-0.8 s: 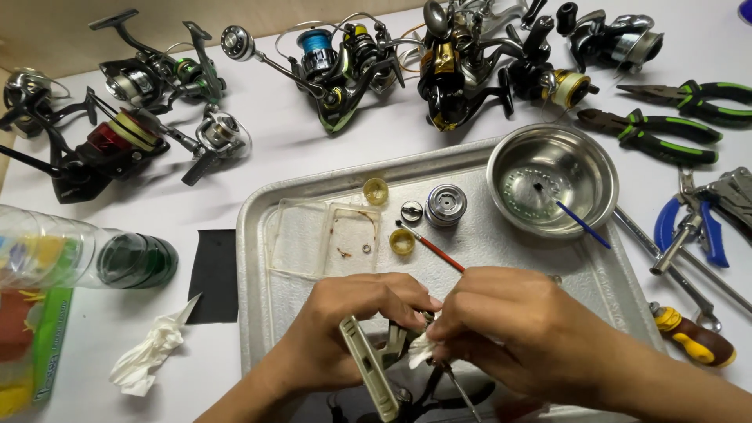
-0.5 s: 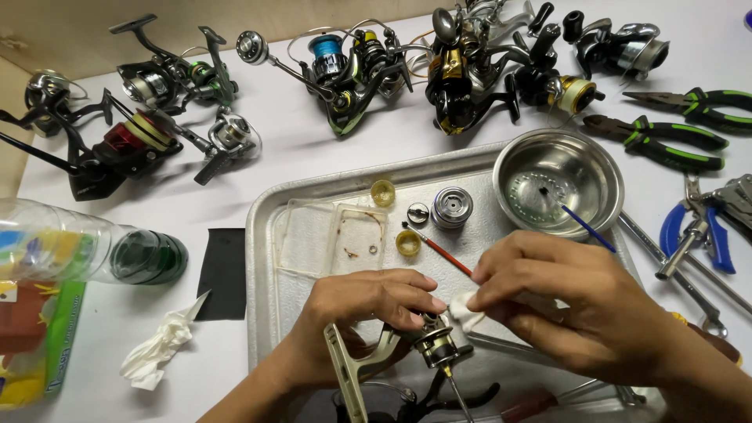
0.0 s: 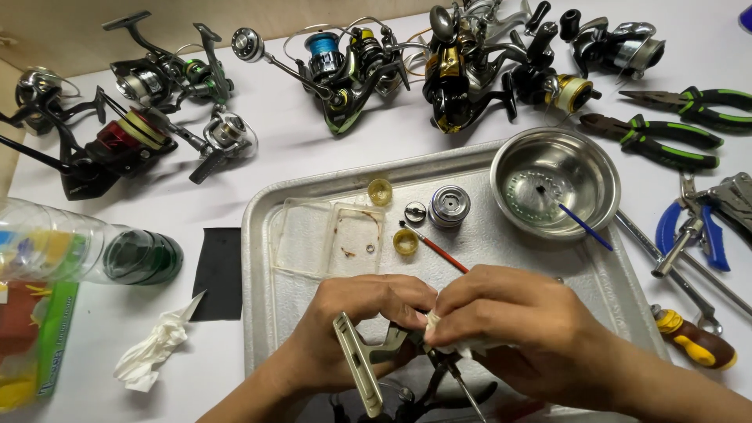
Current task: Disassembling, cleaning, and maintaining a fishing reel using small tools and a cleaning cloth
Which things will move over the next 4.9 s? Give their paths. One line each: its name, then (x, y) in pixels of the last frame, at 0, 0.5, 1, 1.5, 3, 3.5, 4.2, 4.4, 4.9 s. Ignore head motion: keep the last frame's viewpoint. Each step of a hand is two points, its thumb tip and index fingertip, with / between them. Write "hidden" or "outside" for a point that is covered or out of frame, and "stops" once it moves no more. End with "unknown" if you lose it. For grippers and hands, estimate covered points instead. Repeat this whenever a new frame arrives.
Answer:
silver fishing reel body: (405, 341) (410, 340) (421, 341) (426, 323) (398, 309) (401, 314) (385, 304) (380, 304) (380, 292)
white cleaning tissue: (444, 334) (454, 342) (467, 350) (505, 293) (429, 315) (427, 305) (414, 298) (413, 297) (418, 305)
left hand: (426, 345)/(413, 329) (424, 344)/(424, 326) (429, 351)/(431, 334) (428, 352)/(426, 310) (413, 325)/(392, 306) (413, 329)/(395, 313) (412, 312)/(375, 305) (405, 309)/(377, 304) (416, 310)/(391, 281)
right hand: (459, 343)/(434, 341) (457, 344)/(443, 336) (486, 354)/(464, 359) (479, 290)/(480, 286) (439, 334)/(450, 336) (455, 343)/(448, 332) (424, 329)/(413, 289) (444, 325)/(412, 293) (436, 323)/(417, 294)

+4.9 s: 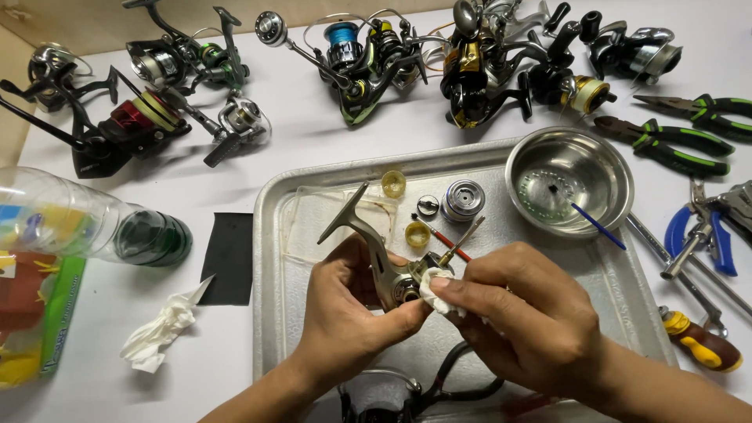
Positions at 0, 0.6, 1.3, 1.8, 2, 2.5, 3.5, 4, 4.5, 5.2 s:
silver fishing reel body: (395, 282) (418, 271) (426, 277) (433, 289) (433, 286) (431, 283) (431, 295) (448, 309) (443, 307) (441, 323)
white cleaning tissue: (439, 293) (493, 291) (493, 274) (471, 292) (477, 292) (482, 303) (462, 313) (504, 303) (490, 301) (457, 315)
left hand: (431, 301)/(406, 272) (414, 291)/(413, 247) (410, 292)/(425, 256) (429, 307)/(439, 260) (430, 306)/(430, 258) (429, 306)/(419, 264) (430, 315)/(444, 253) (448, 330)/(457, 261) (438, 323)/(454, 251) (441, 334)/(462, 276)
right hand: (457, 311)/(439, 282) (528, 281)/(503, 269) (527, 274)/(494, 259) (473, 301)/(468, 293) (490, 305)/(514, 304) (477, 314)/(504, 317) (492, 332)/(475, 326) (476, 307)/(519, 290) (491, 306)/(495, 295) (466, 328)/(467, 326)

